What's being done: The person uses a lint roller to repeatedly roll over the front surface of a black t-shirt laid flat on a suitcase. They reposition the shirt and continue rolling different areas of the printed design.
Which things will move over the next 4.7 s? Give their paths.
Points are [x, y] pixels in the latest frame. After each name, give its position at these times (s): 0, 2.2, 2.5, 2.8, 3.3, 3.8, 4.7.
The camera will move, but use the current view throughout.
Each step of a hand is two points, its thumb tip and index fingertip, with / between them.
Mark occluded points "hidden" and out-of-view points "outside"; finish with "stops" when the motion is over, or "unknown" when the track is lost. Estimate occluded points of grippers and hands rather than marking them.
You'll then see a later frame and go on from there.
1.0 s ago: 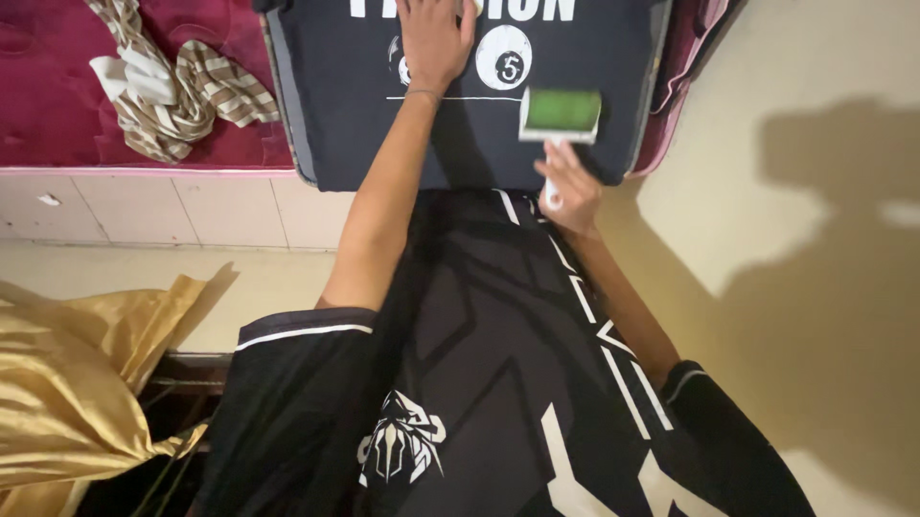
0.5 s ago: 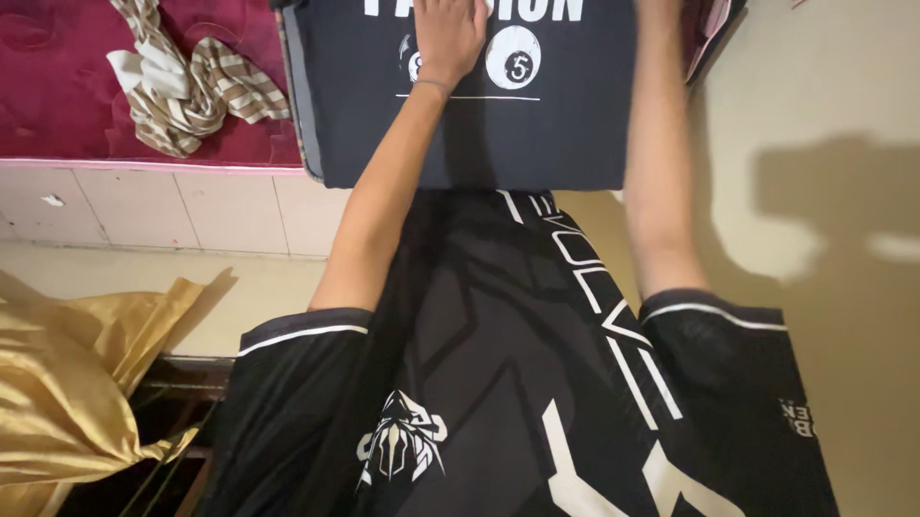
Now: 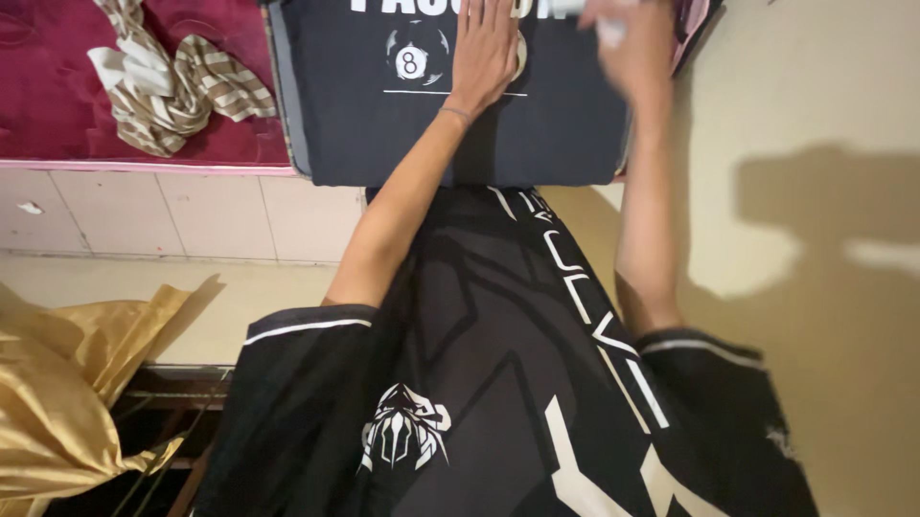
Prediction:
green and white lint roller: [601, 11] [518, 104] [511, 107] [488, 123] [452, 148] [454, 100] [458, 10]
left hand: [517, 29]/outside [391, 151]/[314, 95] [389, 149]/[310, 93] [394, 147]/[316, 91] [396, 148]/[316, 95] [395, 149]/[316, 96] [377, 136]/[309, 92]
right hand: [619, 40]/[593, 23] [517, 138]/[504, 132] [513, 144]/[499, 137] unknown

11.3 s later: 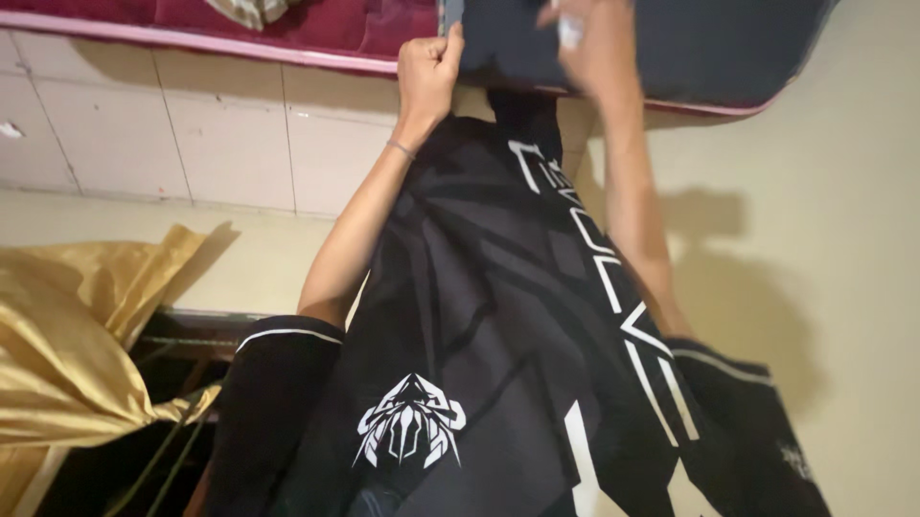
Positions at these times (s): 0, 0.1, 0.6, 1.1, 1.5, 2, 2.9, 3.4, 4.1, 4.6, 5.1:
green and white lint roller: hidden [554, 27] outside outside [581, 64] outside outside [602, 49] outside [668, 75] outside
left hand: [458, 25]/[440, 70] [464, 20]/[443, 58] [486, 47]/outside [491, 58]/outside [526, 101]/outside [526, 98]/outside [510, 71]/outside [543, 94]/outside [530, 102]/outside [536, 92]/outside outside

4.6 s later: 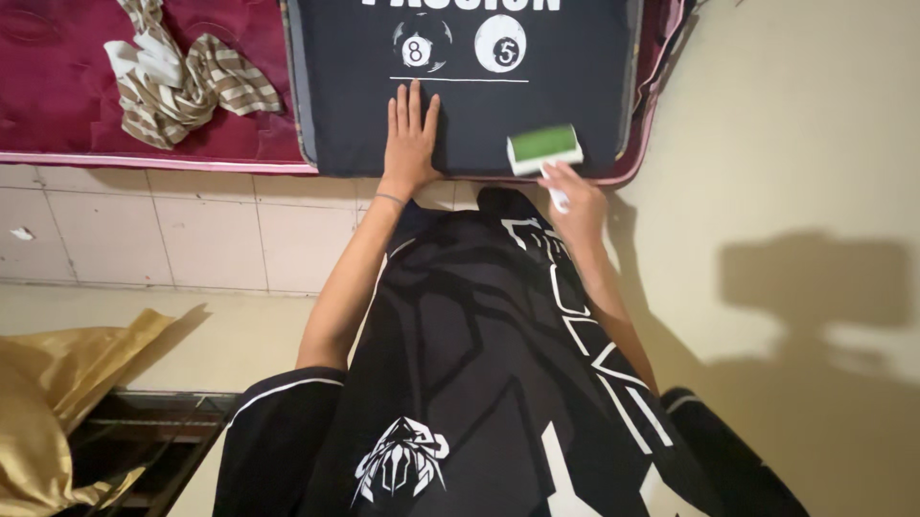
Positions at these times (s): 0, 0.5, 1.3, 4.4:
green and white lint roller: [545, 152] [520, 20] [583, 25] outside
left hand: [445, 169]/[432, 94] [481, 89]/[469, 63] [478, 101]/[470, 65] outside
right hand: [556, 192]/[543, 179] [544, 23]/[540, 17] [578, 59]/[571, 41] outside

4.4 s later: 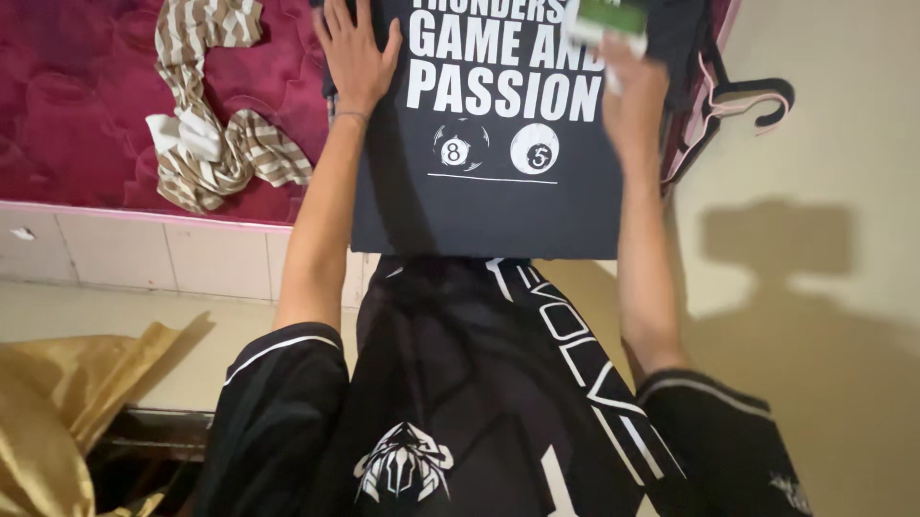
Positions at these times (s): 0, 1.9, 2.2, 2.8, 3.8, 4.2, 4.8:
green and white lint roller: [608, 26] hidden [529, 116] outside outside [451, 87] outside
left hand: [395, 24]/outside [476, 132]/[458, 89] [486, 128]/[469, 85] [467, 128]/[457, 94] [398, 147]/[365, 116] stops

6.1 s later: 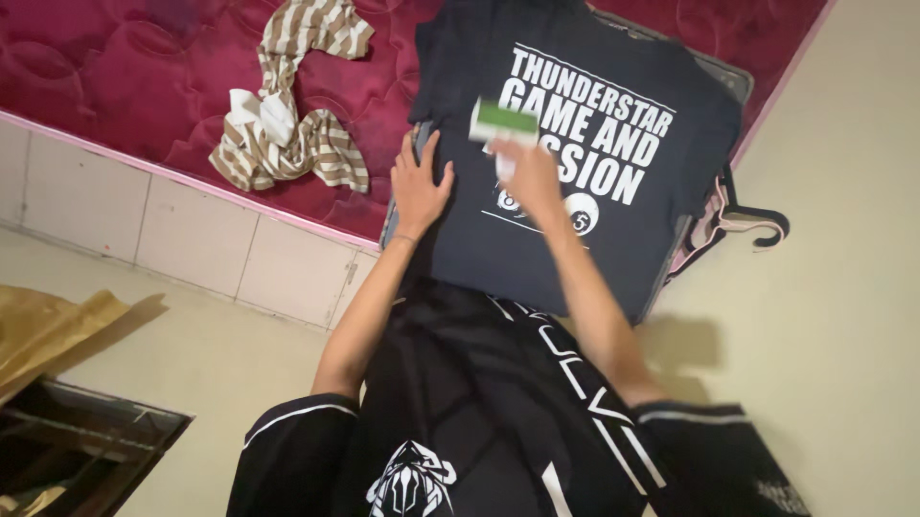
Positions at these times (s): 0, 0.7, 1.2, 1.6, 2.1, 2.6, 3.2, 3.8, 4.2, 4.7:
green and white lint roller: [505, 128] [521, 38] [501, 92] [513, 9] [474, 185] [517, 62] [494, 120] [538, 14] [496, 104] [511, 90]
left hand: [449, 166]/[433, 130] [501, 135]/[506, 92] [508, 112]/[505, 98] [519, 4]/[510, 5] [478, 208]/[475, 198] [516, 88]/[514, 79] [495, 141]/[489, 131] [537, 43]/[532, 30] [494, 136]/[494, 122] [511, 117]/[507, 103]
right hand: [507, 170]/[493, 149] [517, 84]/[506, 61] [508, 159]/[533, 111] [563, 202]/[582, 173] [575, 197]/[606, 178] [580, 197]/[609, 177] [576, 187]/[605, 169] [582, 182]/[610, 165] [590, 183]/[618, 166] [596, 185]/[591, 190]

